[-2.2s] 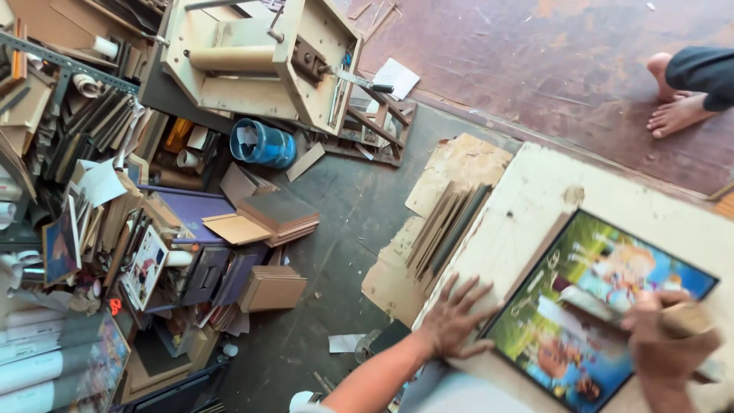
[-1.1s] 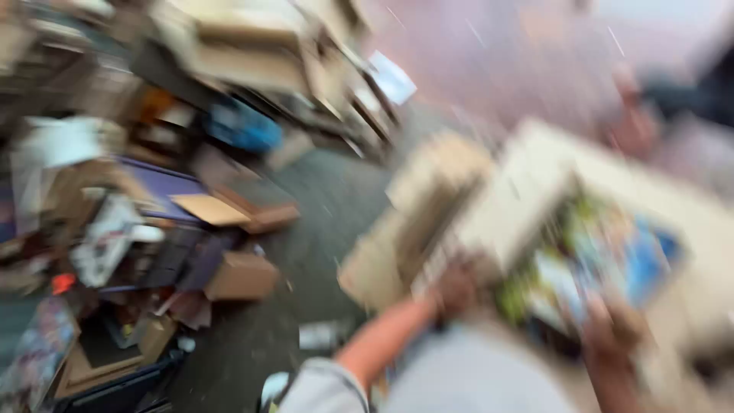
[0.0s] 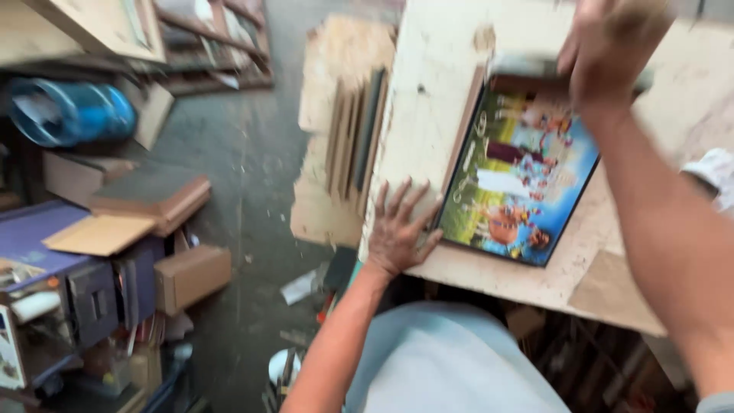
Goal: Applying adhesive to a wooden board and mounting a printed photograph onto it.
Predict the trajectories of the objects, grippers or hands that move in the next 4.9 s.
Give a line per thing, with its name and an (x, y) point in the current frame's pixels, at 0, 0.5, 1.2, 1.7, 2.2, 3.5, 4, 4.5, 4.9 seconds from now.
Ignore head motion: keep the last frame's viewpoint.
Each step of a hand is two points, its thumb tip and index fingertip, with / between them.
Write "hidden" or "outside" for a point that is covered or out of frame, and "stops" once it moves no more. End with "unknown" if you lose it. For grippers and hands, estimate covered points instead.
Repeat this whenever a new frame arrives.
colorful photo mounted on board: (522, 172) (522, 172) (522, 172) (522, 172) (522, 172) (522, 172) (522, 172) (523, 169) (532, 133)
hand roller with wooden handle: (562, 75) (522, 209) (499, 177) (537, 56) hidden (504, 253) (472, 218) (579, 262) (619, 244)
left hand: (439, 233)/(439, 200) (463, 270)/(427, 194) (462, 247)/(412, 190) (469, 234)/(448, 179) (469, 233)/(448, 176) (429, 233)/(424, 195) (432, 236)/(439, 208) (459, 223)/(431, 200) (463, 200)/(431, 186)
right hand: (579, 11)/(581, 44) (517, 232)/(520, 232) (484, 164)/(483, 172) (557, 17)/(566, 21) outside (491, 261)/(493, 265) (409, 275)/(413, 251) (627, 304)/(621, 296) (595, 289)/(636, 273)

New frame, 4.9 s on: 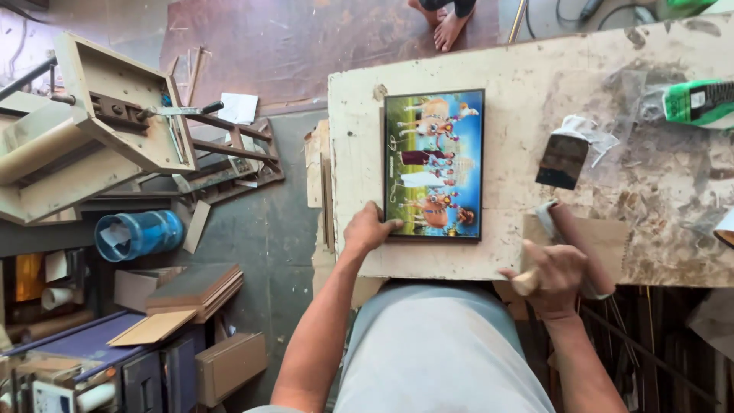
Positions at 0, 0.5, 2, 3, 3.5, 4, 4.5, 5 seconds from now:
colorful photo mounted on board: (434, 165) (441, 167) outside hidden hidden hidden hidden hidden
hand roller with wooden handle: (570, 252) (579, 254) (617, 271) stops
flat dark metal scraper: (562, 162) (562, 162) (562, 162) (562, 162) (562, 162) (562, 162) (562, 162) (587, 152)
left hand: (401, 227)/(377, 221) (400, 229)/(380, 230) outside (616, 205)/(619, 196) (417, 244)/(374, 210) (406, 242)/(392, 219) (465, 196)/(456, 178) (581, 148)/(574, 143)
right hand: (504, 270)/(529, 249) (506, 286)/(523, 247) outside outside (541, 279)/(550, 255) (480, 248)/(491, 211) (589, 194)/(611, 172) (600, 173)/(621, 142)

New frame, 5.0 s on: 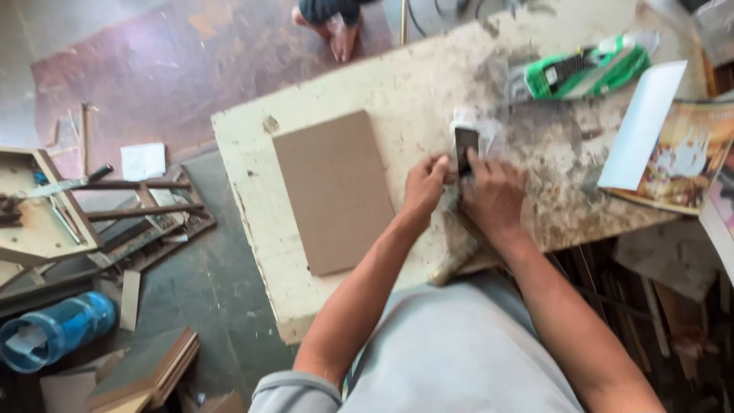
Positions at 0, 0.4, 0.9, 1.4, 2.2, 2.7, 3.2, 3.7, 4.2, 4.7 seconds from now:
flat dark metal scraper: (466, 149) (508, 118) (469, 131) (524, 114) (375, 246) (443, 228) (446, 231) (427, 275) (401, 176) (321, 236)
brown MDF board: (335, 190) (335, 190) (335, 190) (335, 190) (335, 190) (335, 190) (335, 190) (373, 215) (368, 211) (353, 197)
left hand: (445, 162)/(443, 154) (440, 166)/(437, 138) (449, 169)/(447, 116) (448, 168)/(443, 122) (324, 306)/(285, 278) (340, 299)/(306, 269) (346, 305)/(314, 271) (274, 312)/(300, 287) (272, 304)/(306, 278) (257, 290)/(301, 267)
right hand: (462, 183)/(471, 153) (515, 128)/(515, 121) (474, 132)/(471, 129) (517, 130)/(523, 119) (335, 312)/(316, 301) (412, 267)/(405, 258) (409, 274)/(404, 262) (382, 325)/(377, 316) (340, 239)/(348, 226) (265, 287)/(251, 276)

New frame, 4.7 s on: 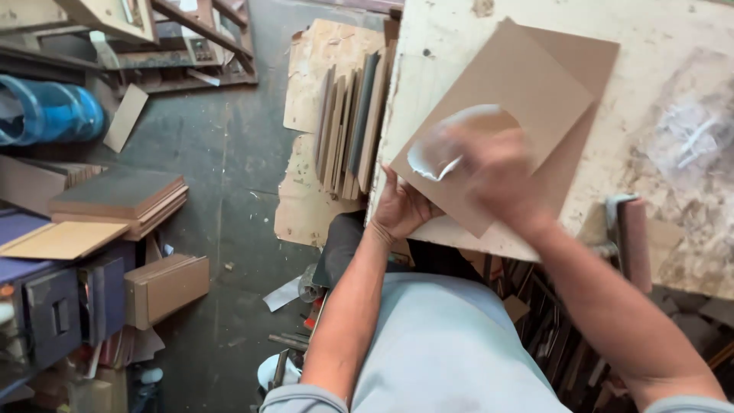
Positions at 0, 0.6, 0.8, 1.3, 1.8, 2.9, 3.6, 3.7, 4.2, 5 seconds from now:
flat dark metal scraper: (442, 149) (458, 130) (475, 129) (461, 127) (449, 124) (566, 103) (456, 210) (552, 112) (510, 163) (564, 119)
brown MDF board: (493, 126) (518, 141) (525, 133) (471, 138) (486, 129) (490, 116) (489, 115) (489, 114) (494, 126) (504, 112)
left hand: (383, 167)/(438, 165) (420, 168)/(462, 164) (425, 176)/(463, 174) (404, 179)/(422, 178) (402, 163)/(434, 151) (418, 157)/(456, 158) (420, 160)/(459, 160) (417, 161)/(456, 159) (425, 175)/(449, 173) (430, 163)/(460, 157)
right hand: (456, 159)/(448, 139) (444, 161)/(441, 136) (464, 149)/(453, 136) (387, 183)/(378, 164) (451, 126)/(443, 110) (437, 197)/(437, 172) (467, 214)/(458, 193) (479, 203)/(484, 174) (519, 181)/(511, 163) (563, 140)/(559, 126)

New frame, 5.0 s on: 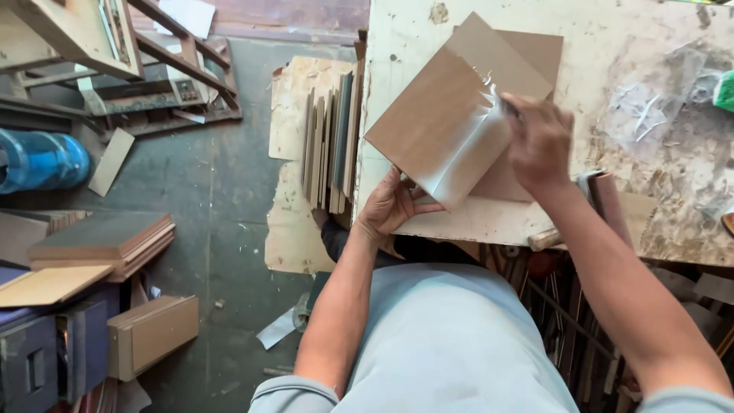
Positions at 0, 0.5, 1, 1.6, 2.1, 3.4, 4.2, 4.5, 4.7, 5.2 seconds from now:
flat dark metal scraper: (506, 107) (430, 205) (474, 143) (569, 75) (550, 124) (407, 189) (396, 197) (419, 176) (487, 146) (485, 156)
brown MDF board: (459, 111) (456, 101) (458, 101) (459, 107) (441, 141) (485, 125) (485, 117) (488, 119) (479, 124) (470, 117)
left hand: (394, 164)/(422, 156) (392, 161)/(414, 153) (390, 160)/(416, 152) (389, 159)/(415, 153) (392, 158)/(412, 144) (393, 175)/(434, 166) (409, 173)/(448, 165) (409, 174)/(447, 168) (402, 172)/(445, 162) (396, 172)/(434, 158)
right hand: (509, 125)/(503, 114) (453, 197)/(436, 184) (513, 148)/(498, 153) (576, 71)/(569, 60) (564, 113)/(550, 110) (423, 175)/(410, 163) (411, 189)/(400, 174) (444, 175)/(421, 167) (454, 159)/(440, 147) (470, 165)/(466, 153)

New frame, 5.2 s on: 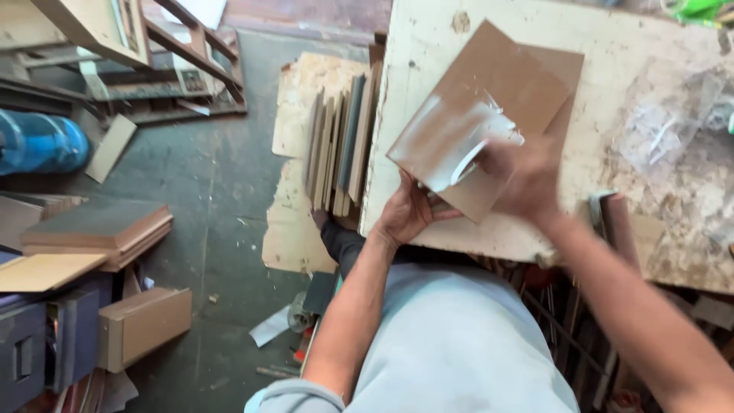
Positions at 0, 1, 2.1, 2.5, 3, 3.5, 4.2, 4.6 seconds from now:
flat dark metal scraper: (493, 158) (509, 165) (522, 215) (571, 74) (458, 168) (432, 178) (497, 149) (434, 214)
brown MDF board: (479, 120) (483, 118) (481, 117) (488, 133) (494, 140) (486, 125) (463, 133) (467, 132)
left hand: (402, 168)/(441, 158) (413, 174)/(433, 162) (412, 173)/(438, 159) (402, 172)/(450, 166) (409, 182)/(450, 176) (402, 177)/(446, 178) (391, 173)/(431, 168) (396, 171)/(432, 162)
right hand: (478, 166)/(475, 154) (504, 169)/(494, 160) (532, 217)/(528, 201) (570, 74)/(575, 77) (489, 166)/(480, 149) (450, 181)/(440, 163) (481, 158)/(468, 142) (465, 187)/(450, 177)

